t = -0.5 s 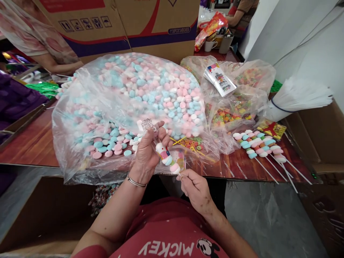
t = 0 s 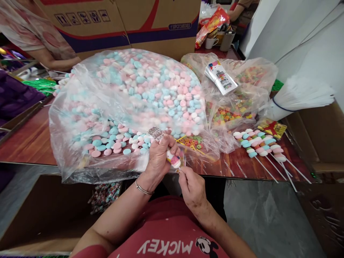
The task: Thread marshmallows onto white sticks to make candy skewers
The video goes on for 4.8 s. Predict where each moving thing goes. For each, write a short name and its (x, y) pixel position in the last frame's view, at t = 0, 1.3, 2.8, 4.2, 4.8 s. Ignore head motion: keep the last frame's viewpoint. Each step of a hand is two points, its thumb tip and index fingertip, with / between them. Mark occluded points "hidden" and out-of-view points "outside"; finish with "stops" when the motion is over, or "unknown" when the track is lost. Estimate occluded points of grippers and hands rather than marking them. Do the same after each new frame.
pastel marshmallow skewer: (170, 155) (163, 152) (155, 189) (149, 162) (159, 164)
clear printed candy wrapper: (162, 143) (162, 150) (155, 189) (149, 162) (159, 164)
gold twist tie: hidden (175, 141) (175, 141) (172, 134) (167, 143)
left hand: (172, 134)/(173, 134) (166, 133)/(160, 143) (175, 175)/(169, 186) (156, 149)/(153, 156) (168, 147)/(165, 150)
right hand: (183, 172)/(177, 175) (184, 163)/(180, 156) (178, 179)/(169, 171) (178, 139)/(175, 141) (172, 149)/(170, 157)

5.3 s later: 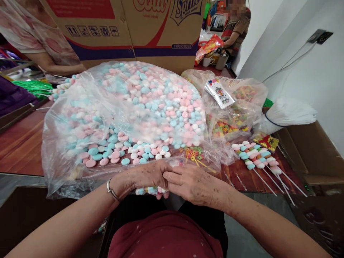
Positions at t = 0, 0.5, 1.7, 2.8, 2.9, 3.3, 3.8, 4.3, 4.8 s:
pastel marshmallow skewer: (152, 191) (163, 188) (162, 189) hidden hidden hidden hidden hidden hidden
clear printed candy wrapper: (152, 191) (163, 188) (162, 189) hidden hidden hidden hidden hidden hidden
clear printed candy wrapper: (166, 170) (166, 170) (166, 170) (166, 170) (166, 170) (170, 173) (169, 172) (178, 172) (189, 175)
left hand: (166, 193)/(172, 194) (177, 184)/(180, 186) (140, 143)/(170, 156) unknown
right hand: (171, 187)/(170, 189) (181, 180)/(176, 178) (178, 169)/(174, 176) (183, 177)/(181, 180) (182, 174)/(179, 175) (178, 166)/(177, 168) (178, 163)/(177, 168) (187, 182)/(181, 179) (194, 179)/(188, 181)

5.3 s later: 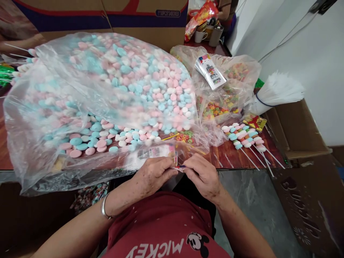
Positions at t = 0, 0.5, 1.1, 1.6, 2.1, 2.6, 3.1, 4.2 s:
pastel marshmallow skewer: (233, 138) (233, 138) (233, 138) (233, 138) (241, 137) (193, 153) (190, 157) (183, 158)
clear printed candy wrapper: (176, 169) (175, 168) (174, 166) (172, 169) (161, 170) (150, 168) (148, 170) (154, 159)
left hand: (176, 167)/(173, 174) (174, 165)/(173, 173) (173, 165)/(175, 170) (173, 170)/(173, 178) (167, 164)/(166, 172) (158, 161)/(155, 171) (160, 163)/(154, 173) (163, 151)/(165, 155)
right hand: (185, 168)/(181, 170) (184, 163)/(182, 166) (177, 169)/(181, 157) (220, 158)/(220, 150) (263, 160)/(257, 155) (223, 158)/(214, 151) (220, 159)/(211, 155) (212, 161)/(202, 158)

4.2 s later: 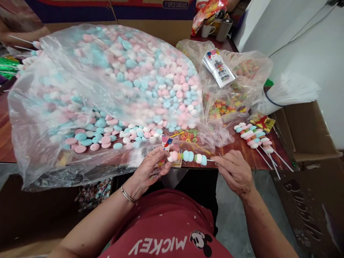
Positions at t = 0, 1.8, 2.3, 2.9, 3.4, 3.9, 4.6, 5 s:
pastel marshmallow skewer: (189, 157) (179, 151) (201, 145) (195, 155) (192, 158) (191, 160) (187, 156) (183, 160)
clear printed candy wrapper: (160, 158) (167, 149) (163, 150) (160, 157) (162, 156) (163, 157) (159, 156) (156, 158)
left hand: (170, 150)/(171, 154) (172, 143)/(171, 146) (167, 151)/(167, 151) (165, 155)/(159, 164) (167, 158)/(158, 164) (166, 160)/(159, 164) (164, 155)/(158, 160) (163, 152)/(158, 156)
right hand: (218, 162)/(209, 158) (200, 166)/(193, 160) (229, 159)/(221, 151) (225, 159)/(217, 155) (221, 161)/(214, 161) (219, 160)/(214, 161) (214, 163)/(207, 163) (210, 168)/(203, 169)

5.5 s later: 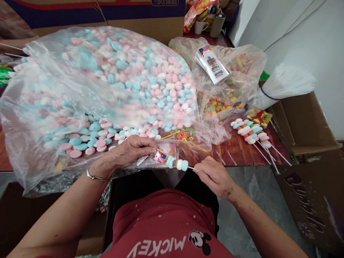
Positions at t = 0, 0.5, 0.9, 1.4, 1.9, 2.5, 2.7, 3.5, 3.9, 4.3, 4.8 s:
pastel marshmallow skewer: (173, 162) (173, 156) (168, 159) (170, 150) (162, 155) (164, 147) (162, 151) (164, 148) (164, 148) (163, 149) (160, 152)
clear printed candy wrapper: (148, 156) (150, 148) (153, 151) (142, 127) (140, 130) (142, 119) (139, 124) (141, 125) (143, 129) (144, 133) (140, 130)
left hand: (158, 152)/(156, 154) (156, 151)/(160, 151) (166, 159)/(169, 160) (159, 179)/(164, 178) (128, 119)/(145, 119) (154, 132)/(162, 129) (121, 117)/(146, 115) (155, 121)/(156, 122) (159, 122)/(157, 130) (163, 128)/(163, 137) (149, 120)/(150, 123)
right hand: (199, 170)/(196, 175) (198, 169)/(193, 171) (191, 172)/(187, 177) (191, 168)/(184, 172) (184, 173)/(178, 177) (182, 168)/(174, 169) (182, 171)/(174, 172) (180, 166)/(178, 175) (184, 166)/(179, 171) (174, 168)/(170, 173) (174, 172)/(172, 177)

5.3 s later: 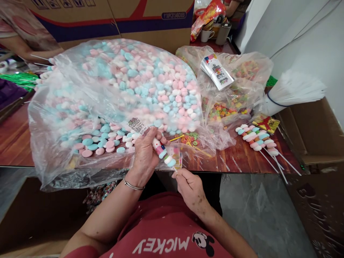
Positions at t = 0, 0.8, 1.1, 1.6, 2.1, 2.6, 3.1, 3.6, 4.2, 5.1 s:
pastel marshmallow skewer: (164, 154) (159, 151) (159, 148) (157, 148) (152, 174) (152, 182) (150, 188) (143, 164) (140, 171) (157, 168)
clear printed candy wrapper: (146, 134) (158, 149) (158, 147) (156, 145) (151, 174) (152, 182) (150, 188) (143, 164) (140, 171) (157, 168)
gold twist tie: (177, 138) (177, 138) (177, 138) (177, 138) (177, 138) (177, 138) (177, 138) (177, 138) (173, 141) (166, 149)
left hand: (159, 126)/(155, 135) (155, 128)/(155, 130) (161, 129)/(156, 139) (170, 139)/(164, 146) (157, 150)/(162, 151) (171, 172)/(166, 182) (171, 178)/(164, 187) (149, 161)/(149, 167) (145, 156)/(142, 163) (163, 151)/(161, 151)
right hand: (176, 175)/(172, 182) (174, 171)/(172, 179) (178, 171)/(174, 175) (169, 163)/(170, 152) (176, 165)/(175, 170) (172, 165)/(174, 167) (171, 173)/(172, 177) (178, 142)/(175, 143) (182, 136)/(180, 138) (170, 152)/(167, 157)

